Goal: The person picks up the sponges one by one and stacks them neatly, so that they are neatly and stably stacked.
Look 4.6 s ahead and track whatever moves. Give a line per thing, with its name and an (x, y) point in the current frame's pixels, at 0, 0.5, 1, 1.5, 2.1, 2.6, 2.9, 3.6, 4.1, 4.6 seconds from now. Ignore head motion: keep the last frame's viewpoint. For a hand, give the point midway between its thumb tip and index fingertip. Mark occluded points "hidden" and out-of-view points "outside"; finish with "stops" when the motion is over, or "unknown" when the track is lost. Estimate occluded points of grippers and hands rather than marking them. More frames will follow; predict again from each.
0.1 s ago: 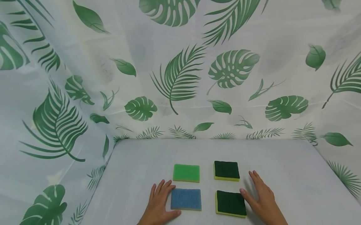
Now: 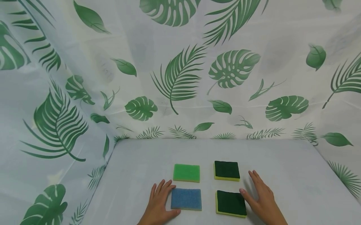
right hand: (249, 179) (242, 175) (234, 173) (216, 168) (202, 166) (200, 168) (200, 170) (201, 172) (203, 169) (202, 175)

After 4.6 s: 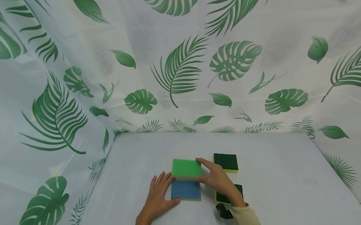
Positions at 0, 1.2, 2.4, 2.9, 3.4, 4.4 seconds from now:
light green sponge: (187, 169) (186, 186) stops
right hand: (202, 168) (202, 186) (204, 176) (225, 160) (236, 157) (237, 162)

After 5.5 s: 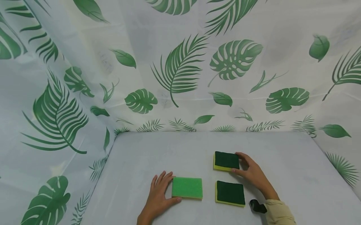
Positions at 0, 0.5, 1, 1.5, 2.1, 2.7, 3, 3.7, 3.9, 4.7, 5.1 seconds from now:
dark green and yellow sponge: (226, 161) (224, 160) (221, 160) (215, 163) (200, 172) (192, 179) (189, 182) (188, 185) stops
right hand: (238, 161) (237, 160) (234, 160) (227, 162) (213, 170) (204, 179) (201, 180) (200, 183) (200, 183) (201, 181) (215, 173)

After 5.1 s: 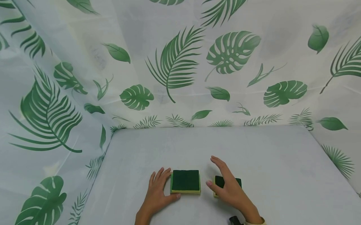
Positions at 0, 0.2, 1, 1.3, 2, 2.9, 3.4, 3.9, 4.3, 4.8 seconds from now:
dark green and yellow sponge: (227, 186) (227, 186) (227, 186) (227, 186) (227, 186) (227, 187) (227, 185) (225, 179) (218, 174) (205, 170)
right hand: (214, 169) (224, 168) (243, 183) (244, 185) (242, 186) (240, 187) (242, 185) (241, 178) (235, 173) (222, 170)

